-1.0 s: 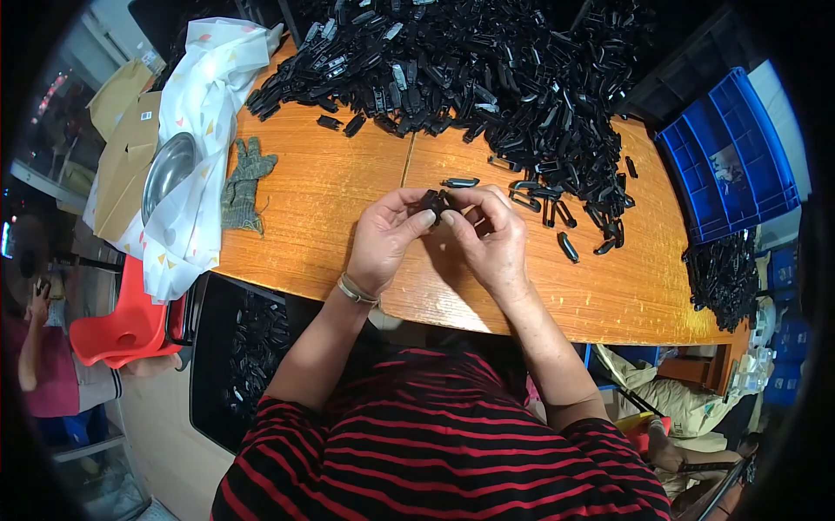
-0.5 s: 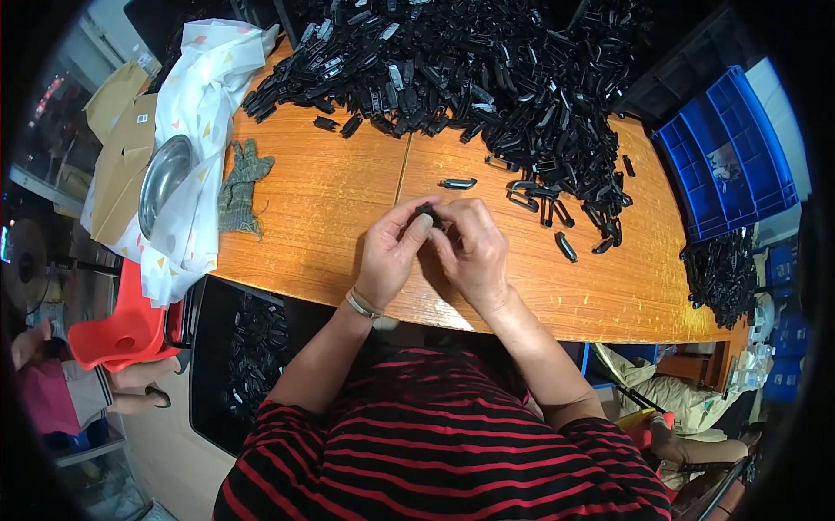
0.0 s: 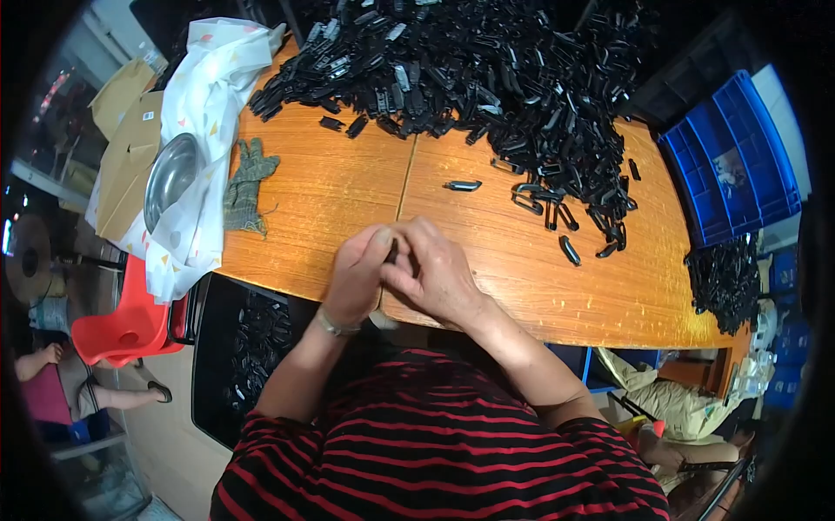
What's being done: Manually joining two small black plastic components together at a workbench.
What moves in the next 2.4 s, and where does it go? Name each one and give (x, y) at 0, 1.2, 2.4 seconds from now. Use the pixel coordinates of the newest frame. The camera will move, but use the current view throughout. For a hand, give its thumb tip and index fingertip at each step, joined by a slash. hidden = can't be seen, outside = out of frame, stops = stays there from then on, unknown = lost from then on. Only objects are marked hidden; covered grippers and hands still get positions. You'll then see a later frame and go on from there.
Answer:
flat black plastic piece: (356, 126) (405, 178) (417, 216)
black plastic loop piece: (462, 185) (456, 204) (430, 227)
left hand: (379, 230)/(393, 247) (398, 190)/(393, 172) (415, 216)/(426, 202)
right hand: (384, 272)/(390, 234) (453, 214)/(462, 202) (418, 238)/(432, 212)

